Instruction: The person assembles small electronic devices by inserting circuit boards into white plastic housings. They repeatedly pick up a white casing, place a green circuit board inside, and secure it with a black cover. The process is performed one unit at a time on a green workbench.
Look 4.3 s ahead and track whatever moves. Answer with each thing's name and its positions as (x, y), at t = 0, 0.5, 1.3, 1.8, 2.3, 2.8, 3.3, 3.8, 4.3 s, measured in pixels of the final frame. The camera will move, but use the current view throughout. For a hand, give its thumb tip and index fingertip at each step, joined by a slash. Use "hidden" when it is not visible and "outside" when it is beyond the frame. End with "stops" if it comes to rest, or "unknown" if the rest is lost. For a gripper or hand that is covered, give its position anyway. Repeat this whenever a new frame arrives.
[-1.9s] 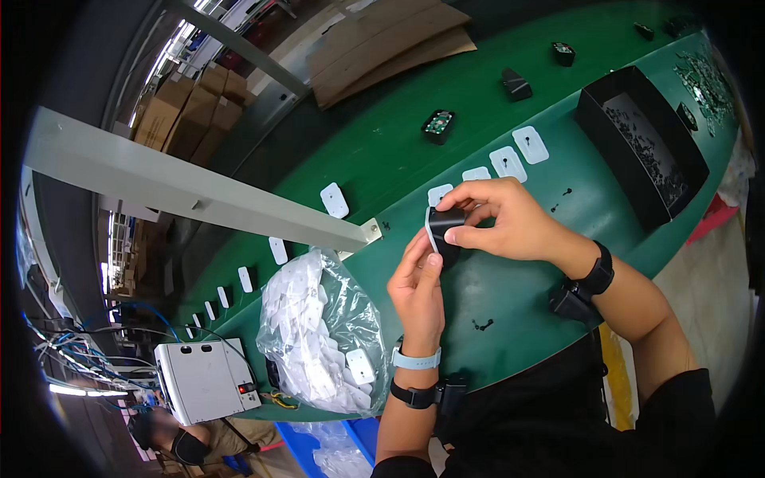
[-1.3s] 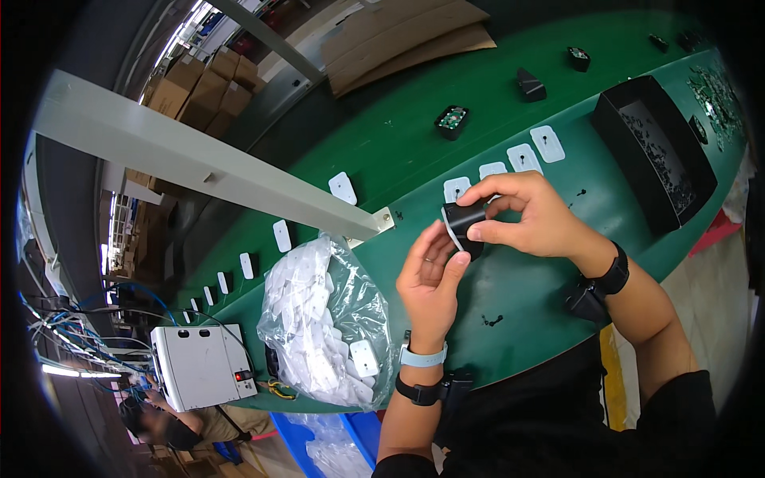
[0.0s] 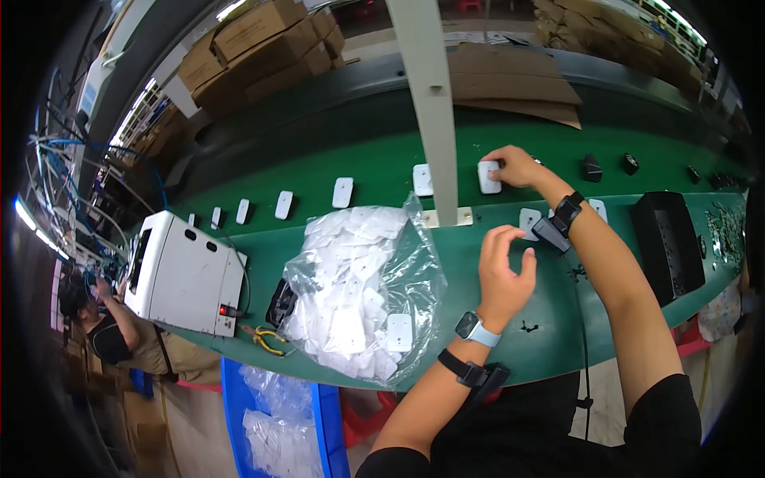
white plastic cover: (399, 332) (399, 332) (394, 318) (483, 217) (507, 234) (517, 242) (524, 241) stops
left hand: (527, 249)/(521, 233) (507, 243)/(507, 238) (400, 317)/(384, 309) (484, 214)/(470, 210) (511, 250)/(496, 220) (520, 257)/(512, 226) (526, 256)/(517, 229) stops
right hand: (489, 177)/(483, 164) (531, 254)/(525, 247) (522, 328)/(519, 325) (519, 325)/(518, 315) (528, 260)/(530, 254) (535, 244)/(541, 238) (534, 239)/(539, 234) (537, 238)/(541, 234) (534, 243)/(533, 246)

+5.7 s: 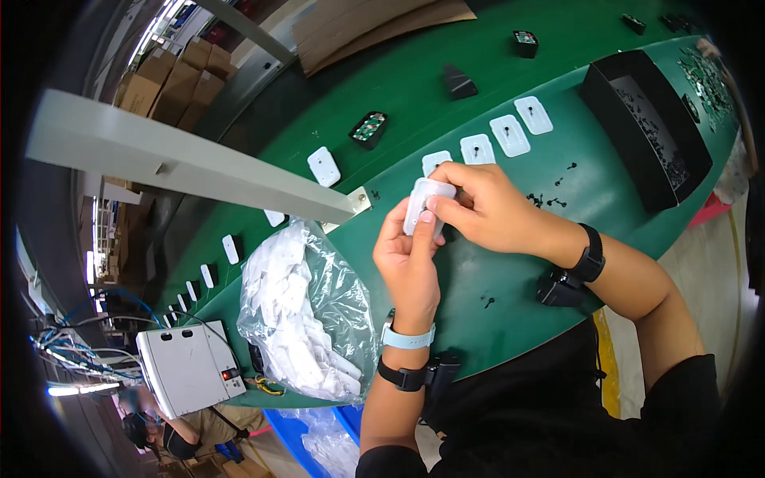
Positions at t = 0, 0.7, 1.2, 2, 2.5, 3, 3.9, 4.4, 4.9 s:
white plastic cover: (428, 206) (365, 206) (383, 212) (402, 198) (419, 197) (413, 204) (423, 202) (424, 208) (401, 201)
black device housing: (368, 129) (365, 139) (463, 183) (445, 181) (438, 189) (447, 185) (439, 196) (440, 203) (404, 208)
left hand: (423, 210)/(418, 194) (368, 201)/(366, 198) (385, 208)/(391, 194) (397, 209)/(389, 174) (428, 216)/(418, 186) (411, 217)/(414, 185) (442, 226)/(420, 190) (443, 228)/(419, 193) (427, 209)/(387, 190)
right hand: (433, 206)/(432, 200) (389, 141)/(371, 126) (458, 189)/(440, 147) (443, 188)/(433, 160) (441, 203)/(437, 171) (446, 185)/(443, 161) (446, 213)/(441, 179) (447, 218)/(435, 190) (419, 194)/(412, 166)

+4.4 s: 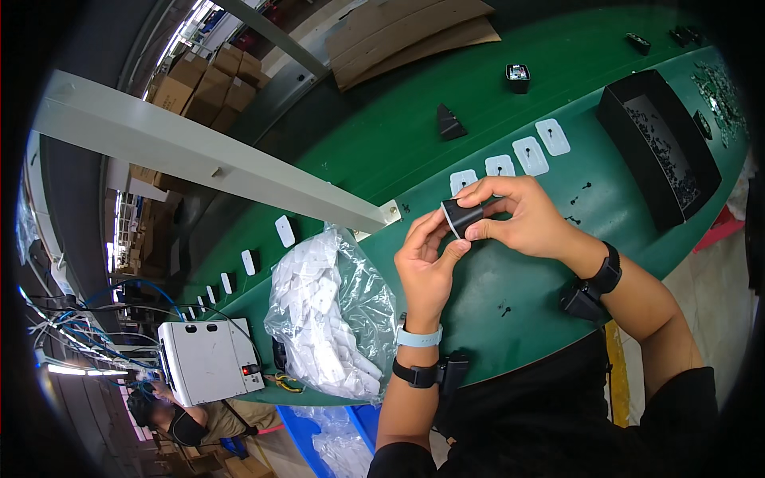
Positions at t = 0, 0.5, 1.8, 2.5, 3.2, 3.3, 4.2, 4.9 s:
white plastic cover: (452, 221) (437, 210) (361, 179) stops
black device housing: (466, 217) (436, 219) (378, 182) (378, 182) (378, 182) (378, 182) (378, 182) hidden
white plastic cover: hidden hidden hidden (351, 268) (443, 232) (448, 232) (465, 233) (418, 223)
black device housing: (449, 123) (449, 123) (449, 123) (449, 123) (449, 123) (449, 123) (449, 123) (405, 142)
left hand: (468, 241)/(447, 207) (454, 223)/(419, 204) (347, 306)/(339, 302) (354, 277)/(355, 273) (446, 228)/(436, 219) (453, 230)/(446, 217) (468, 238)/(472, 218) (416, 223)/(418, 217)
right hand: (472, 231)/(462, 206) (447, 208)/(441, 183) (479, 248)/(475, 254) (505, 300)/(502, 298) (479, 234)/(485, 225) (480, 232)/(485, 222) (476, 222)/(477, 209) (416, 167)/(396, 148)

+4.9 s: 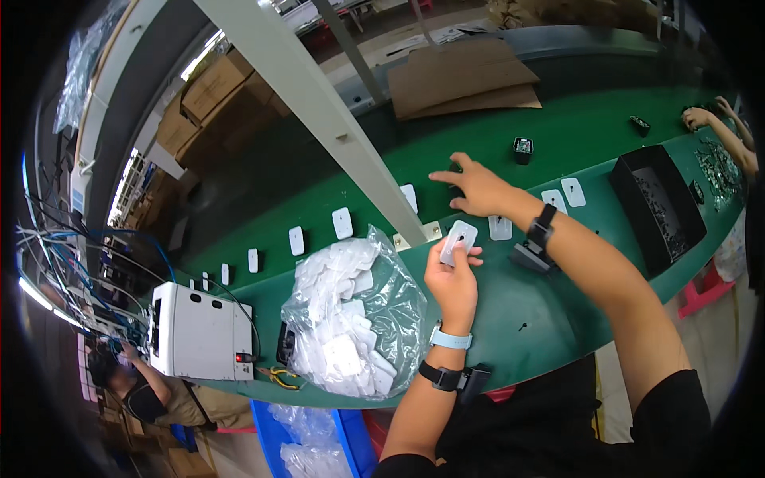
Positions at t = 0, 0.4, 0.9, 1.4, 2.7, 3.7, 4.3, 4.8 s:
white plastic cover: (409, 197) (409, 197) (409, 197) (409, 197) (409, 197) (409, 197) (409, 197) (363, 220)
white plastic cover: (458, 243) (457, 243) (467, 240) (476, 242) (491, 229) (451, 188) (432, 185) (432, 185)
black device housing: (458, 174) (489, 184) (507, 240) (506, 241) (499, 233) (463, 185) hidden hidden
left hand: (457, 242)/(458, 238) (453, 243)/(457, 241) (461, 244)/(468, 237) (467, 248)/(469, 237) (489, 252)/(481, 229) (485, 248)/(463, 231) (489, 252)/(479, 241) (494, 261)/(489, 253)
right hand: (458, 199)/(445, 179) (486, 201)/(483, 171) (509, 256)/(501, 232) (497, 240)/(498, 219) (500, 246)/(494, 219) (456, 197)/(450, 179) (406, 186)/(400, 165) (384, 227)/(372, 210)

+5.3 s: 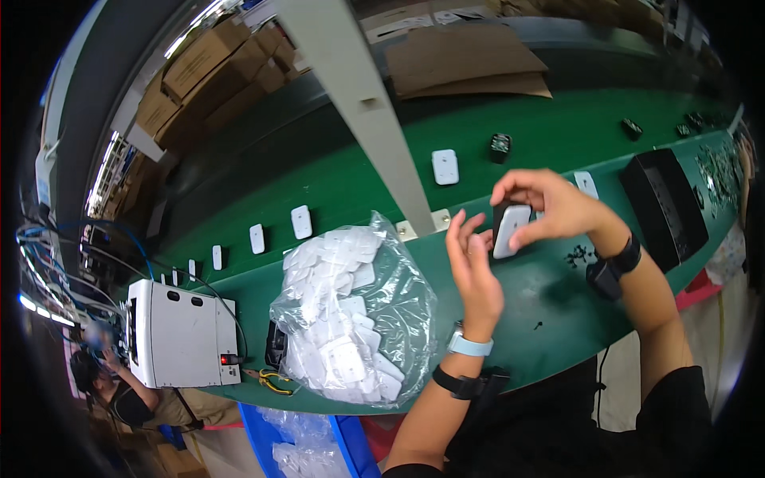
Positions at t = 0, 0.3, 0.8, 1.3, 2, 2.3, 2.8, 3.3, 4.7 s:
white plastic cover: (512, 231) (514, 252) (500, 235) (500, 234) (504, 232) (506, 236) (512, 236) (514, 241) (528, 160)
black device housing: (501, 223) (510, 238) (491, 229) (490, 228) (490, 229) (491, 232) (492, 235) (499, 230) hidden
left hand: (477, 234)/(468, 211) (499, 240)/(498, 221) (490, 246)/(472, 218) (491, 248)/(469, 220) (492, 247)/(470, 220) (494, 251)/(470, 224) (496, 254)/(472, 229) (500, 243)/(487, 220) (491, 242)/(485, 230)
right hand: (515, 246)/(496, 203) (521, 262)/(512, 216) (511, 256)/(512, 233) (510, 254)/(508, 225) (512, 252)/(504, 215) (512, 257)/(502, 221) (511, 260)/(505, 220) (516, 253)/(512, 220) (535, 262)/(526, 263)

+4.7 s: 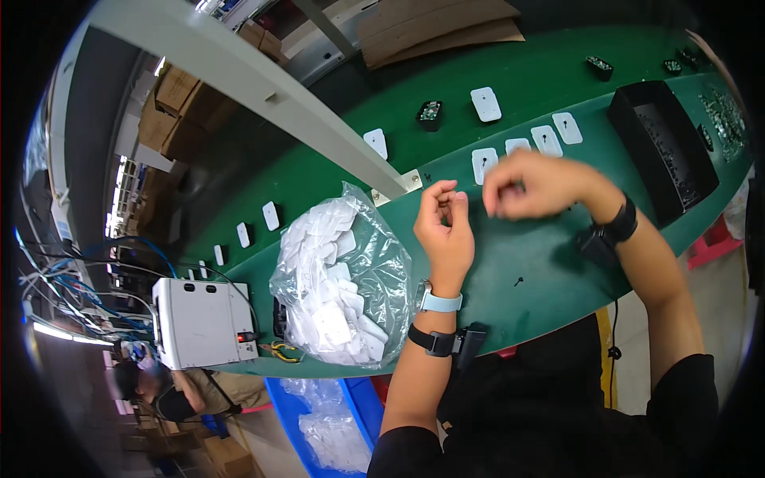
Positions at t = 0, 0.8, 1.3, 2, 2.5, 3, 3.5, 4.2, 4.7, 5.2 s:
white plastic cover: hidden hidden (337, 295) (458, 204) (480, 190) (482, 193) (486, 198) (419, 193) (446, 186) (450, 190)
black device housing: (429, 115) (429, 115) (429, 115) (429, 115) (429, 115) (429, 115) (429, 115) (402, 136) (494, 178) (490, 180)
left hand: (460, 195)/(453, 184) (350, 294)/(338, 284) (352, 306)/(332, 290) (433, 217)/(428, 202) (485, 207)/(451, 172) (486, 211)/(469, 183) (490, 203)/(489, 190) (417, 194)/(415, 188) (445, 185)/(446, 178) (429, 188)/(441, 166)
right hand: (507, 212)/(497, 213) (520, 264)/(515, 265) (512, 256)/(508, 252) (496, 201)/(488, 187) (501, 186)/(505, 178) (501, 193)/(508, 186) (499, 198)/(491, 177) (401, 146)/(396, 136) (504, 183)/(484, 152) (495, 176)/(479, 159)

